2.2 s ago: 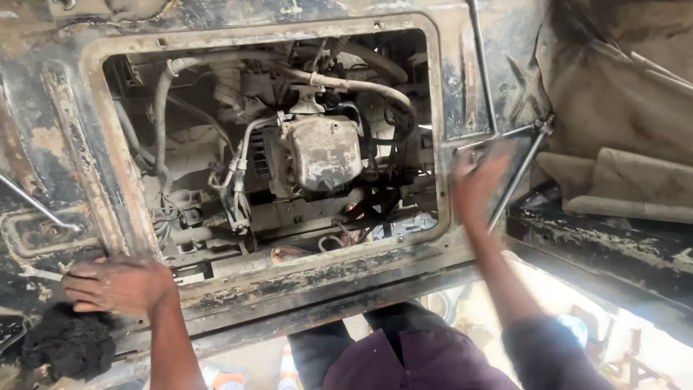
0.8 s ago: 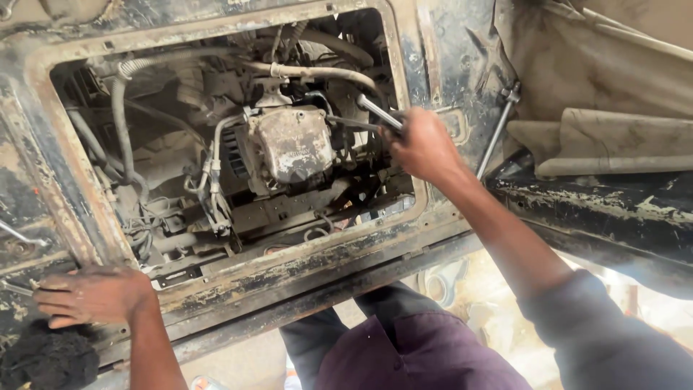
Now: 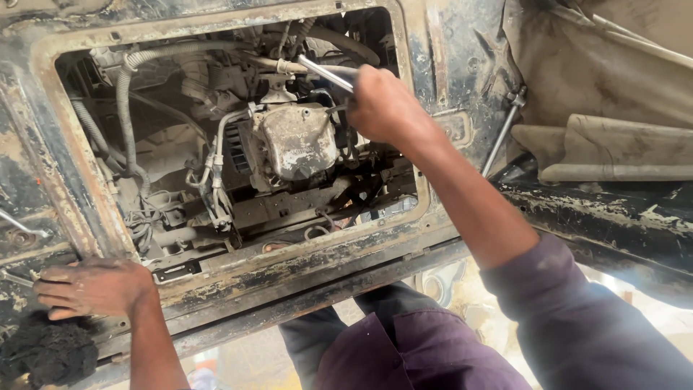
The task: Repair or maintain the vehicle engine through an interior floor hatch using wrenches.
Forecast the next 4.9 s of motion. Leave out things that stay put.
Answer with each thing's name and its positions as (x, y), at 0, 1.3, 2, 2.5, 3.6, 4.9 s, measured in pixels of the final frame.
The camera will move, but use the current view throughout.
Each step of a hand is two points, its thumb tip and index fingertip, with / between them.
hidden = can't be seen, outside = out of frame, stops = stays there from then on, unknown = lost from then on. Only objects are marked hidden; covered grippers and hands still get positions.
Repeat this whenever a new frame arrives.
T-handle socket wrench: (346, 87) (356, 66) (353, 124) (321, 67) (343, 77) (350, 58)
left hand: (98, 263)/(43, 276) (341, 69)/(330, 57) (370, 136)/(348, 137) (315, 84)/(293, 63) (335, 100)/(339, 88) (354, 95)/(355, 69)
right hand: (362, 106)/(362, 98) (358, 98)/(375, 50) (347, 104)/(356, 96) (368, 58)/(405, 18) (290, 77)/(320, 58) (308, 74)/(326, 41)

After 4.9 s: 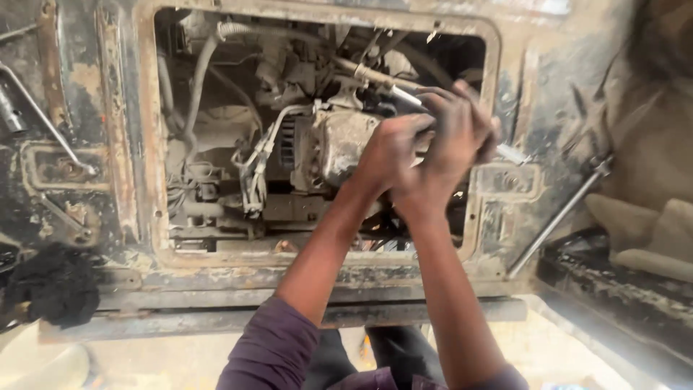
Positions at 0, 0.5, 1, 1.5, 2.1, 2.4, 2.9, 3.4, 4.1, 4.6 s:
T-handle socket wrench: (439, 114) (462, 121) (424, 130) (474, 117) (452, 103) (444, 111) (429, 113) (415, 184) (457, 141) (439, 115)
left hand: (427, 144)/(435, 120) (424, 137)/(448, 119) (416, 142)/(433, 124) (439, 145)/(445, 117) (407, 114)/(436, 98) (420, 57)/outside (401, 119)/(391, 121) (469, 229)/(471, 214) (380, 149)/(399, 128) (409, 128)/(421, 121)
right hand: (397, 122)/(423, 95) (439, 101)/(491, 74) (432, 132)/(424, 105) (471, 114)/(477, 91) (361, 142)/(374, 135) (368, 170)/(368, 156) (491, 107)/(482, 111) (341, 215)/(368, 213) (349, 165)/(384, 124) (443, 121)/(456, 93)

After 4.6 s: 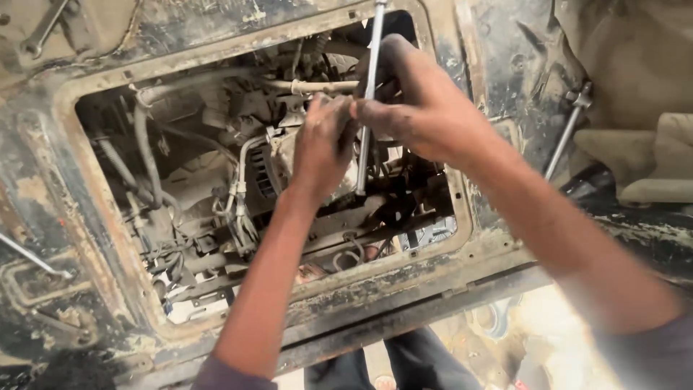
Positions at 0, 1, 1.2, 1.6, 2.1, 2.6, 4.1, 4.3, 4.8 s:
T-handle socket wrench: (368, 97) (375, 125) (384, 114) (348, 110) (385, 125) (376, 107) (303, 108) (218, 207) (239, 218)
left hand: (352, 118)/(362, 107) (351, 142)/(372, 131) (359, 119)/(369, 109) (364, 129)/(370, 102) (375, 142)/(392, 129) (367, 128)/(368, 108) (341, 130)/(337, 105) (256, 210)/(261, 197) (243, 238)/(253, 212)
right hand: (360, 108)/(370, 72) (412, 127)/(407, 96) (383, 122)/(423, 119) (339, 179)/(337, 181) (318, 154)/(330, 152) (441, 131)/(454, 128) (396, 228)/(404, 223) stops

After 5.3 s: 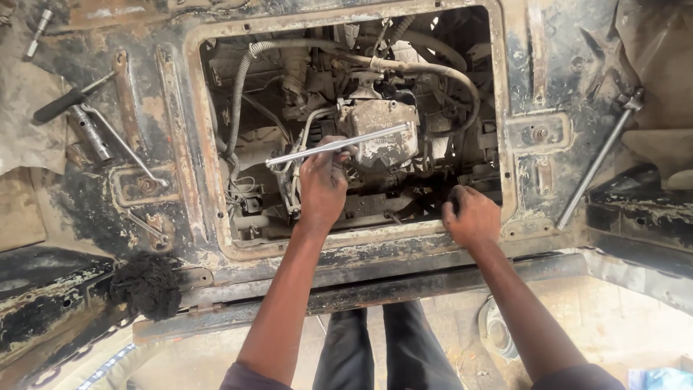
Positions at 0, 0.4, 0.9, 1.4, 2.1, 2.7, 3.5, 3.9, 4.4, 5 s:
T-handle socket wrench: (338, 145) (376, 166) (373, 140) (363, 138) (339, 148) (343, 153) (391, 138) (363, 144) (341, 145) (349, 160)
left hand: (331, 168)/(354, 144) (361, 185)/(372, 154) (332, 169)/(346, 145) (363, 144)/(340, 113) (320, 159)/(320, 152) (333, 165)/(331, 169) (409, 204)/(388, 175) (340, 158)/(347, 130) (340, 157)/(348, 142) (345, 161)/(349, 141)
right hand: (448, 202)/(453, 195) (441, 195)/(452, 179) (472, 120)/(452, 123) (419, 95)/(404, 98) (407, 101)/(391, 146) (392, 93)/(389, 135) (315, 166)/(330, 159) (292, 219)/(307, 185) (325, 136)/(345, 141) (374, 160)/(362, 135)

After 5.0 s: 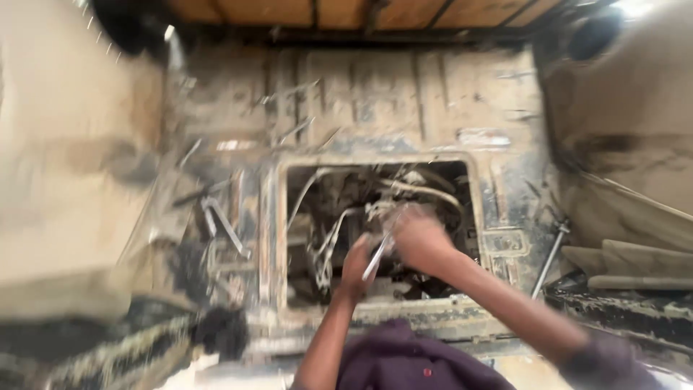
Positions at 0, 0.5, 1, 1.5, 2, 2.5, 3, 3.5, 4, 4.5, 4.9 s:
T-handle socket wrench: (383, 247) (381, 261) (378, 252) (391, 232) (391, 233) (388, 233) (389, 240) (388, 235) (388, 241) (381, 240) (379, 234)
right hand: (403, 248)/(394, 231) (390, 262)/(375, 259) (410, 261)/(389, 247) (380, 233)/(395, 231) (389, 228)/(414, 213) (394, 232)/(405, 217) (396, 238)/(409, 226) (409, 228)/(425, 221) (381, 276)/(378, 249) (396, 258)/(412, 243) (431, 248)/(437, 239)

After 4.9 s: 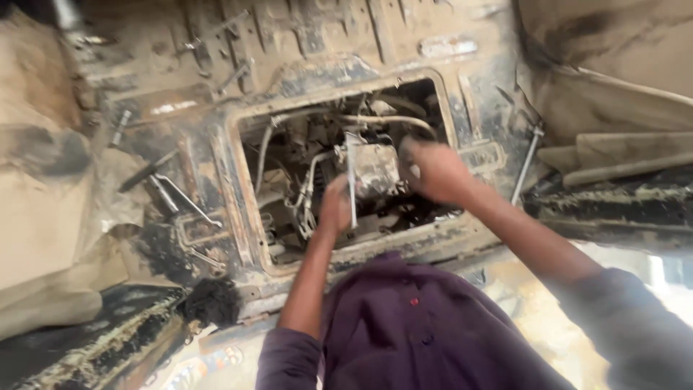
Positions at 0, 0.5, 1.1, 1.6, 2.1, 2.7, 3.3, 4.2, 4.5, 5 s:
T-handle socket wrench: (351, 182) (357, 182) (346, 174) (336, 143) (339, 141) (349, 138) (344, 147) (355, 149) (355, 149) (329, 149)
left hand: (357, 190)/(356, 183) (359, 188)/(355, 176) (360, 178)/(360, 175) (330, 155)/(339, 139) (338, 154)/(346, 143) (350, 158)/(351, 144) (335, 147)/(329, 140) (344, 160)/(342, 175) (351, 179)/(337, 169) (329, 150)/(316, 139)
right hand: (402, 185)/(406, 174) (435, 203)/(441, 194) (459, 214)/(461, 211) (454, 212)/(457, 210) (450, 213)/(451, 210) (358, 150)/(357, 129) (354, 157)/(359, 140) (356, 166)/(369, 120) (349, 147)/(364, 131) (359, 151)/(336, 138)

